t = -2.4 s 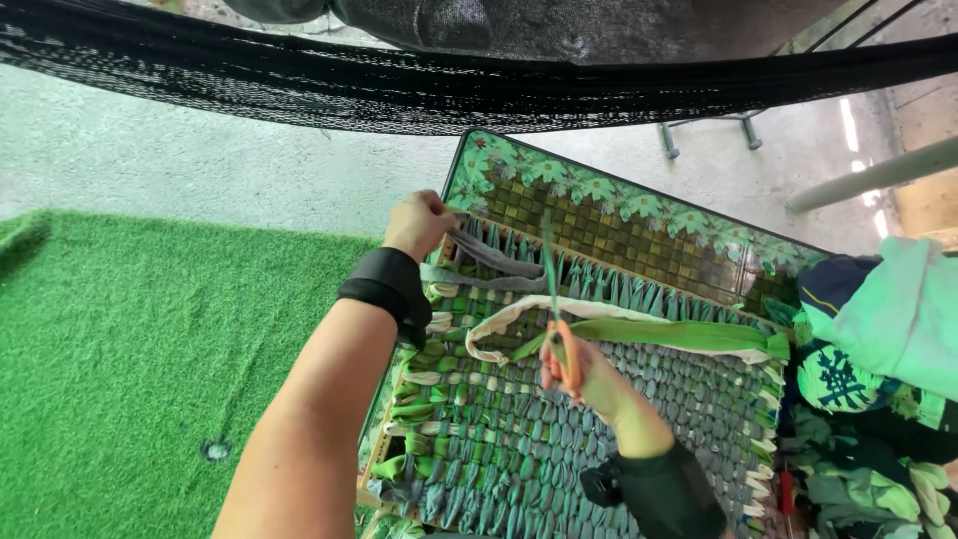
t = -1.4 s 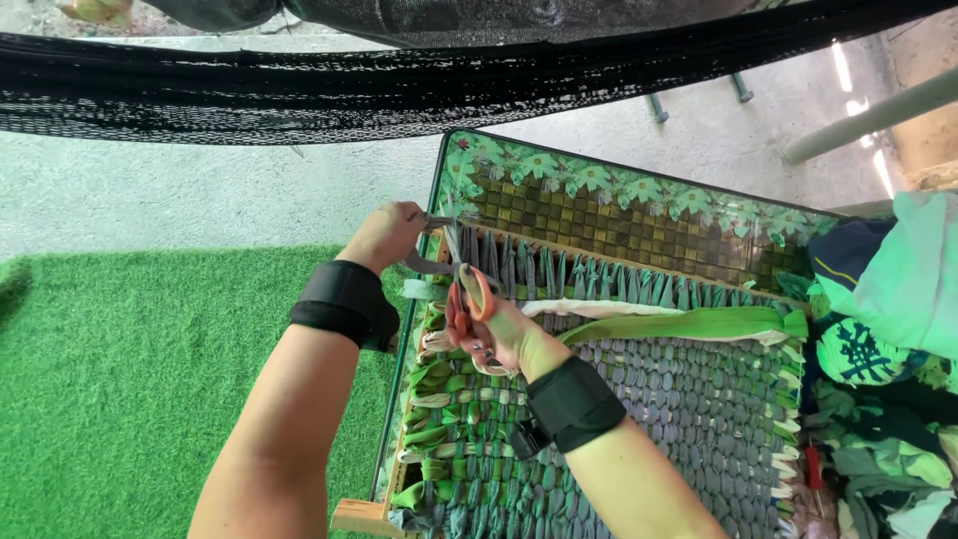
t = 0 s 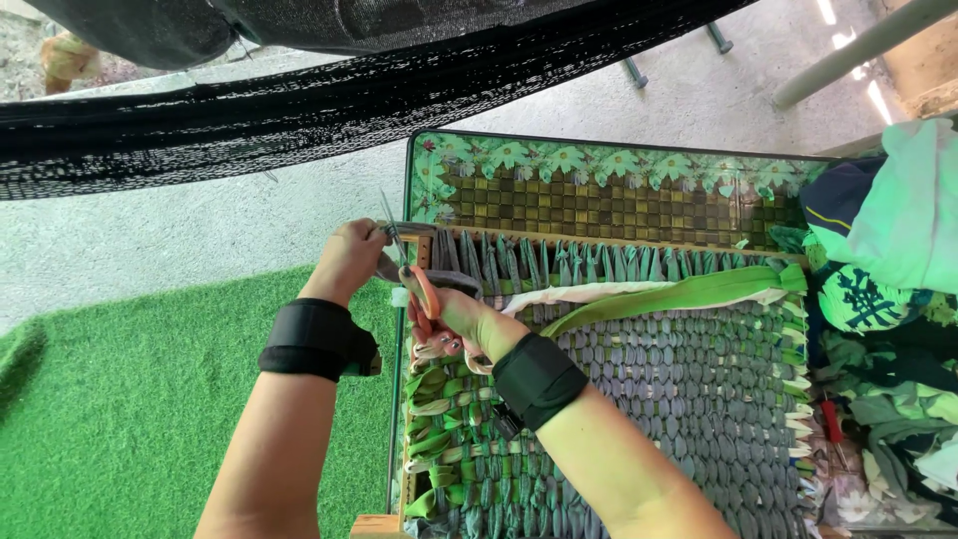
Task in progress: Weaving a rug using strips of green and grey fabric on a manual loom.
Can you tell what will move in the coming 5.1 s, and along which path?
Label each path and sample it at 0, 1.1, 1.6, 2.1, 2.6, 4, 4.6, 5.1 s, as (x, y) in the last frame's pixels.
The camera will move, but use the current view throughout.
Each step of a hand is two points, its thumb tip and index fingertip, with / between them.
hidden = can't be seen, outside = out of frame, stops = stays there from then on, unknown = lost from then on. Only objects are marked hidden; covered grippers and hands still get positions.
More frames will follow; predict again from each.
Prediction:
orange-handled scissors: (409, 269) (647, 253) (836, 336) (783, 374) (580, 308) (474, 259) stops
long grey fabric strip: (392, 266) (609, 85) (872, 82) (755, 223) stops
short grey warp strip end: (419, 231) hidden hidden hidden (434, 237) (440, 226) stops
left hand: (381, 231)/(385, 242) outside/(636, 2) outside/(948, 78) (643, 157)/(632, 151) (421, 229)/(424, 218) (450, 197)/(449, 191) stops
right hand: (410, 272)/(412, 321) (645, 272)/(597, 294) (810, 362)/(740, 354) (763, 402)/(747, 401) (592, 333)/(602, 342) (470, 280)/(507, 268) (474, 276)/(515, 279) (477, 276)/(516, 278)

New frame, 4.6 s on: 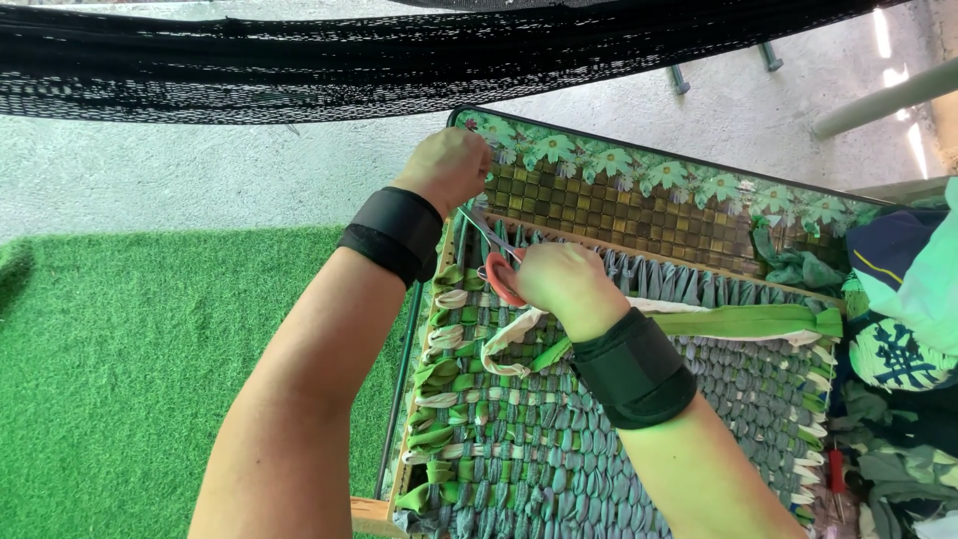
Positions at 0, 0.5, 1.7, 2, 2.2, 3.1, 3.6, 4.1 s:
orange-handled scissors: (497, 249) (497, 246) (597, 204) stops
left hand: (477, 176)/(480, 172) (476, 175)/(479, 170) (479, 173)/(490, 169) (475, 172)/(492, 168) (463, 170)/(481, 158) (470, 182)/(465, 160) (469, 190)/(471, 177) (447, 189)/(454, 163)
right hand: (494, 268)/(534, 279) (496, 268)/(535, 278) (629, 212)/(625, 207) (490, 209)/(481, 199) (482, 206)/(479, 201) (475, 195)/(473, 189) (476, 200)/(478, 181) (476, 192)/(470, 189)

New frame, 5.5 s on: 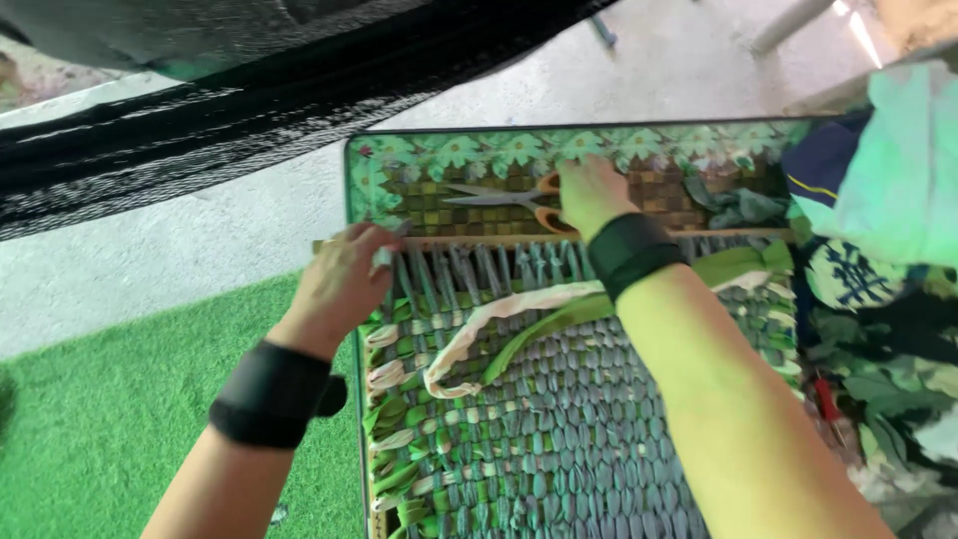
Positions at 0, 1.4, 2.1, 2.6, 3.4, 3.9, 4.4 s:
orange-handled scissors: (524, 199) (821, 384) (817, 368) (788, 356) (894, 352) (912, 342) outside
green and white fabric strips: (576, 304) (653, 315) (836, 326) (848, 301) (837, 297) (911, 300) outside
short grey warp strip end: (392, 249) (371, 194) stops
left hand: (385, 267)/(394, 244) (369, 398)/(348, 375) (755, 244)/(749, 232) (755, 216)/(736, 209) (729, 217)/(722, 209) (755, 227)/(747, 215) (782, 214)/(784, 214)
right hand: (569, 209)/(569, 171) (805, 422)/(824, 402) (789, 390)/(804, 385) (765, 400)/(777, 386) (854, 375)/(858, 367) (862, 363)/(883, 351) (898, 326)/(919, 310)

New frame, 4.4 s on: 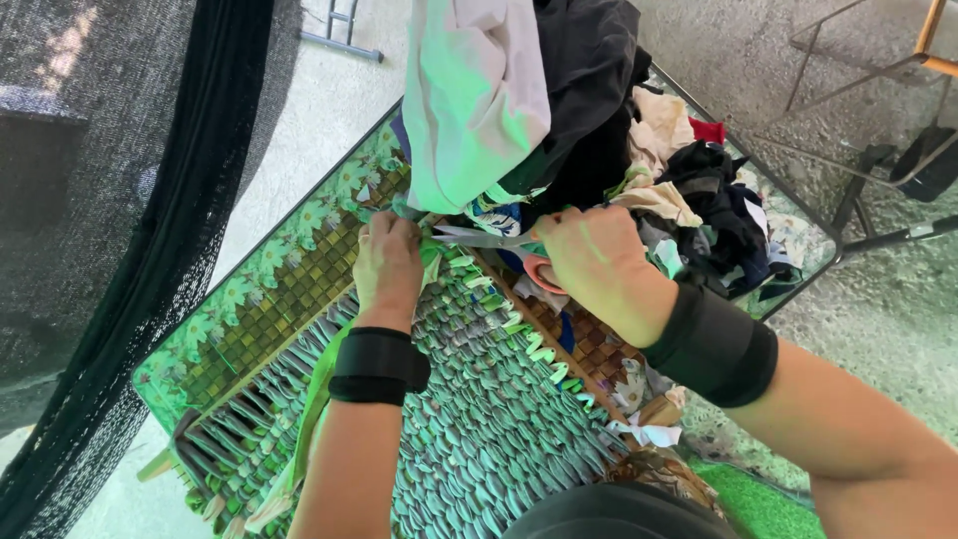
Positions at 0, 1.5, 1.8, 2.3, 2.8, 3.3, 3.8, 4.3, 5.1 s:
orange-handled scissors: (512, 244) (498, 244) (556, 271) (622, 308) (620, 312) (622, 315) (622, 316) hidden hidden
green and white fabric strips: (323, 382) (320, 382) (316, 388) (323, 381) (331, 371) (332, 374) (338, 374) (379, 340) (324, 375)
left hand: (413, 238)/(414, 236) (415, 241)/(419, 239) (415, 239)/(408, 233) (431, 227)/(421, 216) (437, 218)/(428, 213) (430, 216)/(416, 223) (442, 236)/(436, 224) (369, 344)/(339, 320) (232, 487)/(239, 469)
right hand: (542, 268)/(551, 239) (524, 253)/(544, 243) (575, 290)/(589, 258) (644, 336)/(660, 306) (645, 335)/(661, 308) (652, 336)/(661, 307) (632, 332)/(643, 310) (481, 259)/(460, 240) (480, 237)/(472, 219)

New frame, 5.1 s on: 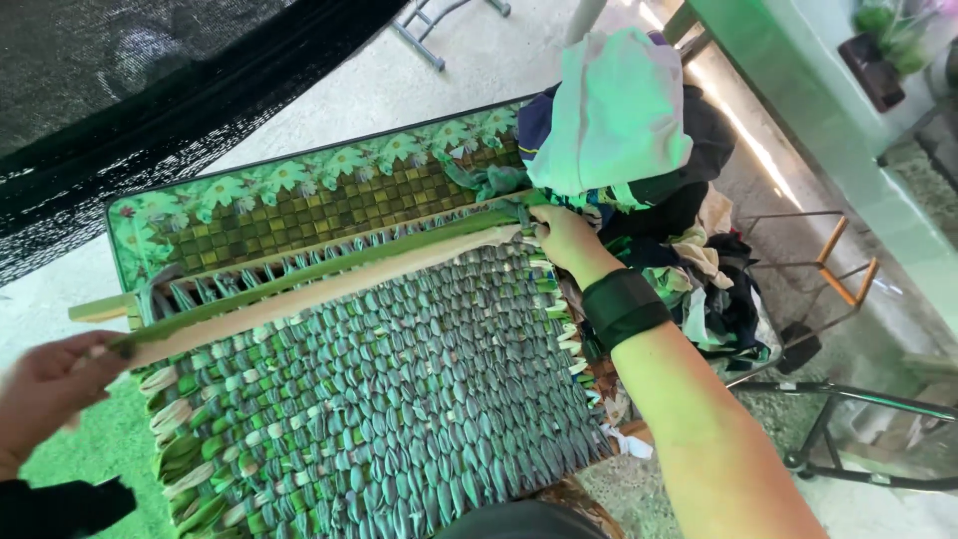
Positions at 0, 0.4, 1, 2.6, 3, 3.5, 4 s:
green and white fabric strips: (322, 281) (324, 287) (331, 293) (713, 179) (594, 232) (528, 265) (521, 249)
left hand: (123, 365)/(135, 349) (153, 344)/(118, 328) (174, 351)/(160, 352) (462, 247)/(476, 235) (468, 225)/(466, 228) (478, 228)/(473, 225) (470, 223)/(468, 222)
right hand: (535, 226)/(531, 209) (503, 214)/(512, 198) (501, 186)/(506, 178) unknown

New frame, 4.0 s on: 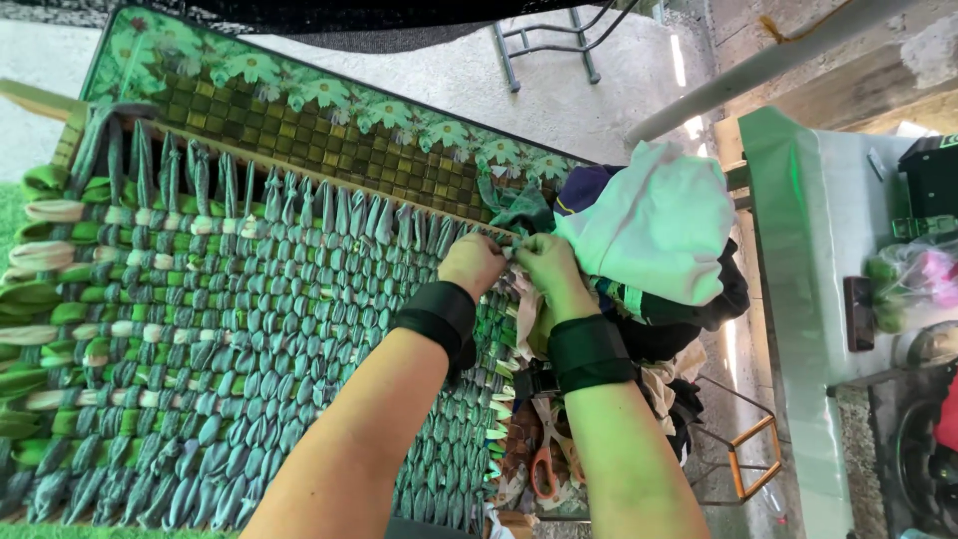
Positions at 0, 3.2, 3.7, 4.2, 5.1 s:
green and white fabric strips: (527, 307) (305, 173) (303, 177) (300, 202) (366, 199)
right hand: (513, 251)/(516, 256) (529, 264)/(537, 242) (510, 260)/(515, 252) (509, 242)/(513, 234) (489, 235)/(509, 206)

